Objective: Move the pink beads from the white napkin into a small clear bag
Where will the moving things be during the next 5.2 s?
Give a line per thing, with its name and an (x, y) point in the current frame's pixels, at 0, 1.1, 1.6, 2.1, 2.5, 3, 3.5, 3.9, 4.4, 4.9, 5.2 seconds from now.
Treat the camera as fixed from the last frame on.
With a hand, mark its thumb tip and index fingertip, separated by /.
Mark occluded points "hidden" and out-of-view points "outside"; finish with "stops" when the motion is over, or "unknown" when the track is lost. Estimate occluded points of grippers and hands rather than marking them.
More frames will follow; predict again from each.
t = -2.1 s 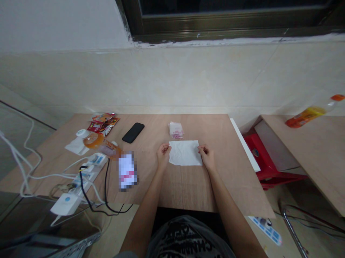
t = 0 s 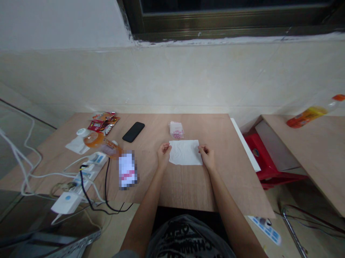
left hand: (171, 146)/(169, 145) (171, 146)/(169, 145) (171, 146)/(170, 145) (171, 146)/(169, 145) (171, 146)/(169, 145) (171, 146)/(169, 145) (171, 145)/(169, 145) (171, 138)/(170, 139) (171, 132)/(169, 133) stops

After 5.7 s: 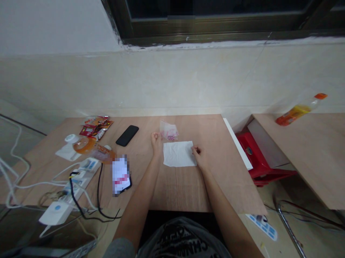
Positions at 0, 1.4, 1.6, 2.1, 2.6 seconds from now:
small clear zip bag: (165, 130) (175, 151) (180, 156) (177, 157) (175, 157)
left hand: (161, 133)/(159, 136) (178, 153)/(180, 156) (178, 155)/(181, 158) (178, 157)/(179, 160) (170, 154)/(169, 148)
right hand: (192, 147)/(191, 150) (180, 155)/(182, 162) (185, 153)/(185, 158) (179, 155)/(177, 156) (183, 152)/(180, 154)

